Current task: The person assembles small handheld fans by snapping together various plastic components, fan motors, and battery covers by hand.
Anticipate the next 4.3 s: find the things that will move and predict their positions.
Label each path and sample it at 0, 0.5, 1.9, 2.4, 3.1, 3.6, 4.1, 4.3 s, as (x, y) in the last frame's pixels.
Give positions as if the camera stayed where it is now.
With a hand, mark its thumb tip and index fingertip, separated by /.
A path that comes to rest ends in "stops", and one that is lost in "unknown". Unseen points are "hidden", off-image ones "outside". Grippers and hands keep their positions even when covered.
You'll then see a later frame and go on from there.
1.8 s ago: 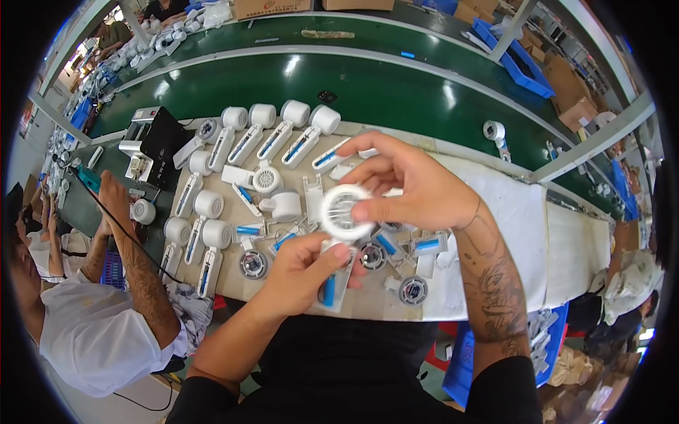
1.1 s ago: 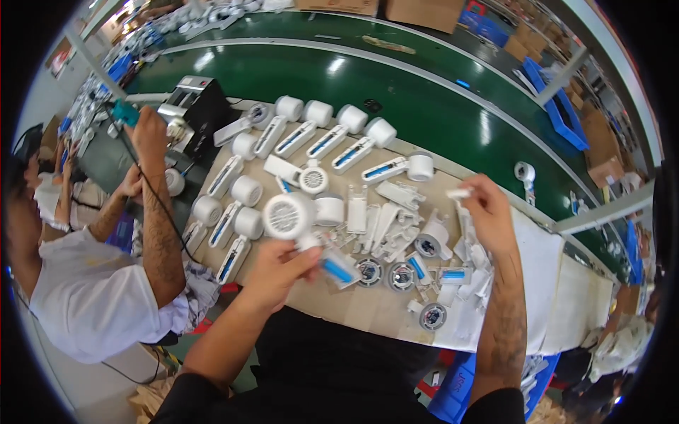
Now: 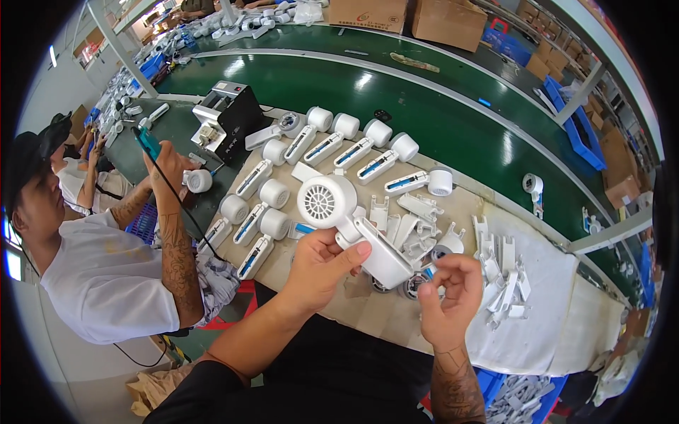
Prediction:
white handheld fan with blue battery: (346, 225) (211, 165) (226, 184) stops
white handheld fan with blue battery: (351, 214) (351, 214) (417, 227) (436, 240) (426, 268) (379, 242) (329, 248) (352, 234)
white plastic battery cover: (379, 254) (220, 183) (219, 200) stops
left hand: (369, 248)/(373, 232) (227, 192)/(215, 188) (412, 269)/(397, 225) (413, 253)/(426, 251) (430, 303)/(433, 289) (382, 252)/(395, 255) (339, 261)/(343, 251) (352, 244)/(366, 241)
right hand: (411, 280)/(430, 264) (406, 309)/(404, 300) (427, 228)/(444, 189) (463, 237)/(471, 186) (451, 271)/(428, 222) (458, 200)/(456, 183) (475, 236)/(483, 230) (473, 228)/(483, 217)

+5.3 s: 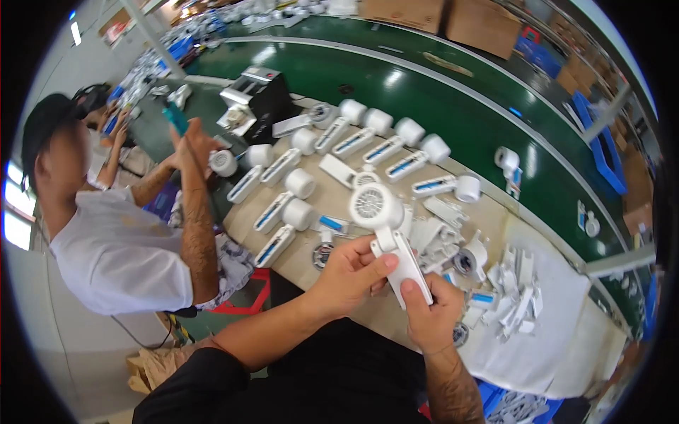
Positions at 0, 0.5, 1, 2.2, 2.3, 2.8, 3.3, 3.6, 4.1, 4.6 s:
white handheld fan with blue battery: (386, 228) (251, 207) stops
white handheld fan with blue battery: (509, 167) (509, 167) (503, 159) (465, 244) (465, 245) (467, 250) (451, 257) (379, 235) (389, 215) (426, 229)
white plastic battery cover: (404, 270) (316, 246) (242, 221) stops
white plastic battery cover: hidden hidden hidden hidden hidden hidden hidden hidden (532, 264) (446, 243)
left hand: (392, 256)/(401, 245) (250, 232)/(244, 222) (250, 223)/(250, 220) (432, 255)/(439, 246) (435, 261)/(441, 252) (446, 270)/(452, 264) (448, 284)/(453, 277) (384, 256)/(392, 239) (390, 228)/(401, 232) (421, 242)/(439, 251)
right hand: (401, 286)/(405, 288) (501, 217)/(497, 213) (496, 161)/(508, 142) (480, 263)/(494, 209) (480, 261)/(493, 203) (488, 258)/(491, 207) (459, 243)/(448, 229) (516, 239)/(517, 233) (525, 262)/(528, 241) (453, 241)/(458, 225)

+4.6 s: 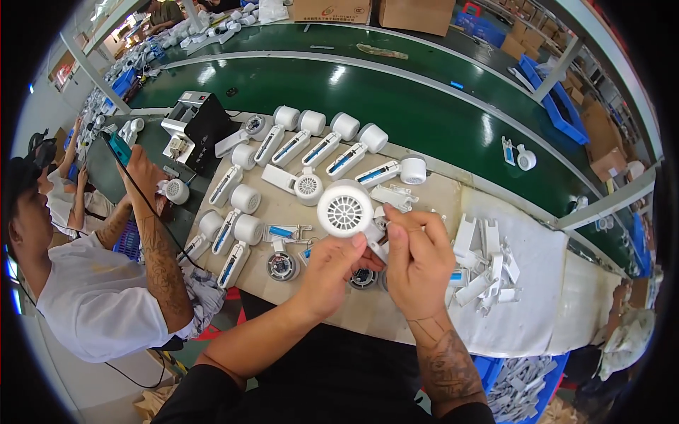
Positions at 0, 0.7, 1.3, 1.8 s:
white handheld fan with blue battery: (358, 222) (324, 222) (298, 248) (299, 248)
white plastic battery cover: (382, 231) (356, 258) (355, 264) (353, 258)
left hand: (356, 235)/(380, 240) (336, 253)/(348, 235) (333, 294)/(341, 239) (335, 286)/(338, 236)
right hand: (389, 227)/(391, 210) (358, 275)/(376, 277) (346, 285)/(379, 269) (354, 281)/(396, 273)

